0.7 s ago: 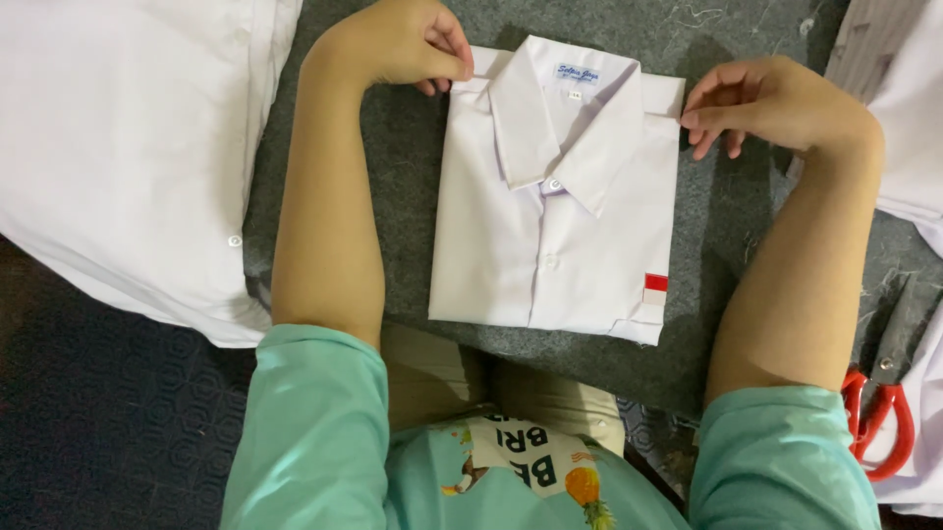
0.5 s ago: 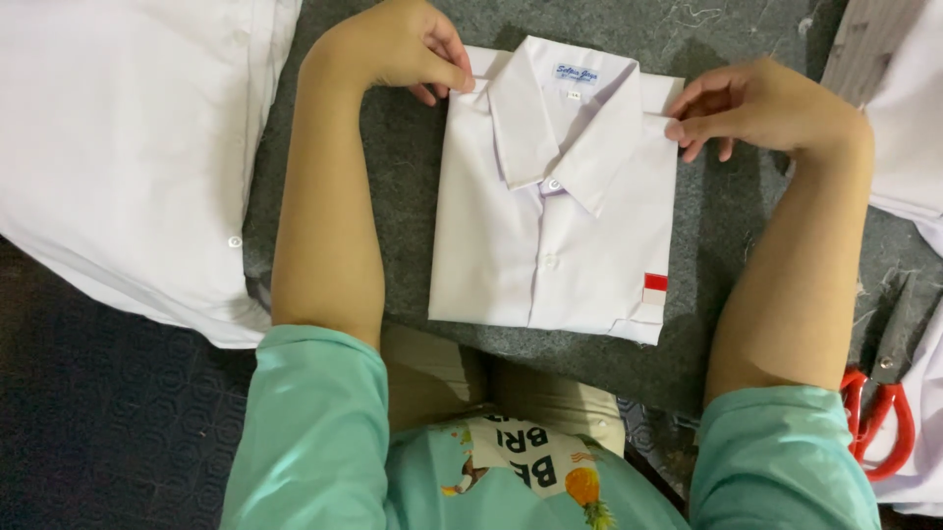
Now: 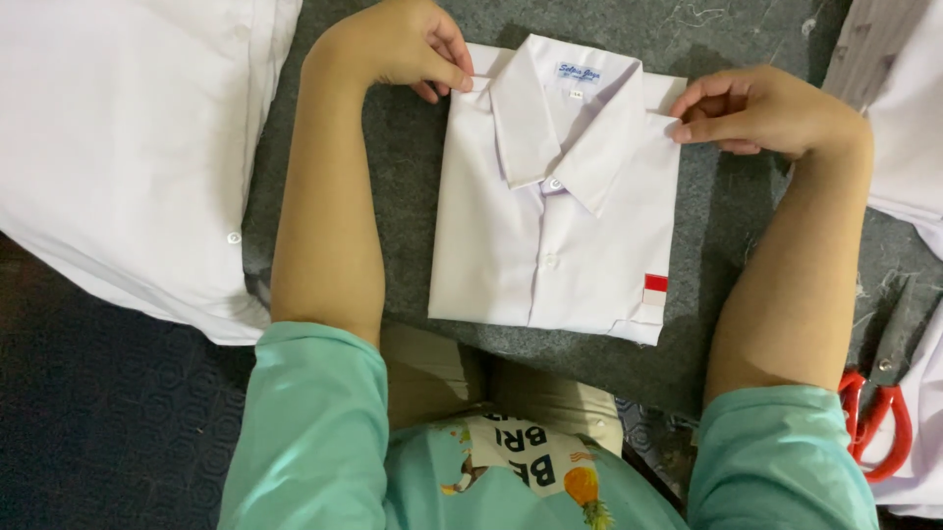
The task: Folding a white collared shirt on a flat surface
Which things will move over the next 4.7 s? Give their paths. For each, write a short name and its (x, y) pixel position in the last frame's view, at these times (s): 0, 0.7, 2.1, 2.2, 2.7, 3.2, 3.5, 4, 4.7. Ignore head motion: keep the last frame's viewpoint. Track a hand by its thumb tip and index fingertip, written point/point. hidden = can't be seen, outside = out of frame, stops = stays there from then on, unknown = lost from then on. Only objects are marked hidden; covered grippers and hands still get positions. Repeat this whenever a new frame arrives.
left hand: (469, 87)/(469, 83) (466, 83)/(468, 82) (463, 88)/(468, 80) (463, 89)/(469, 80) (467, 98)/(465, 90) (538, 123)/(523, 96) (528, 177)/(520, 118) (529, 198)/(528, 108) (530, 191)/(527, 162)
right hand: (677, 134)/(670, 130) (679, 128)/(680, 134) (681, 133)/(668, 126) (682, 133)/(673, 129) (671, 135)/(681, 139) (627, 99)/(636, 116) (618, 106)/(620, 115) (573, 192)/(618, 123) (567, 190)/(599, 194)

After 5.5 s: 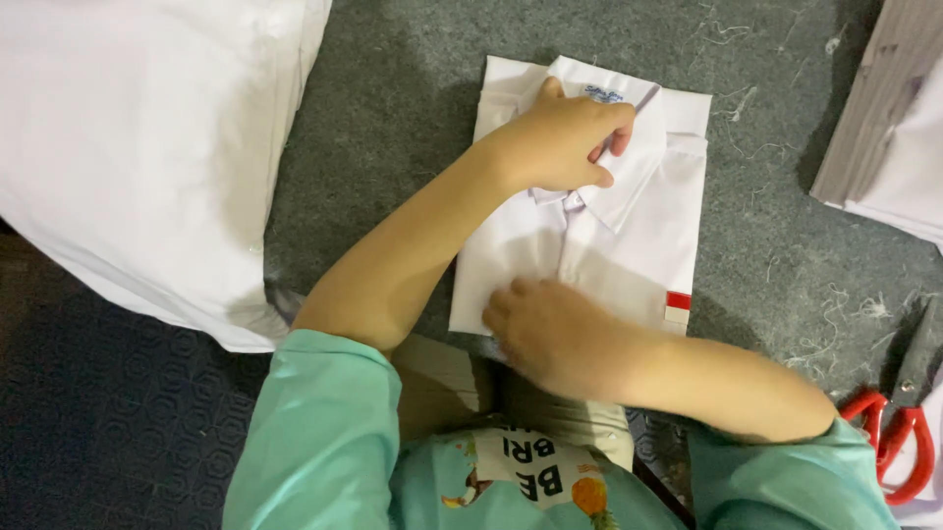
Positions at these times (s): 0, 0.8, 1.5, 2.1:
left hand: (608, 184)/(611, 156) (606, 139)/(603, 131) (545, 85)/(515, 63) (524, 143)/(473, 153)
right hand: (504, 357)/(498, 333) (476, 404)/(480, 393) (456, 355)/(459, 246) (523, 238)/(560, 158)

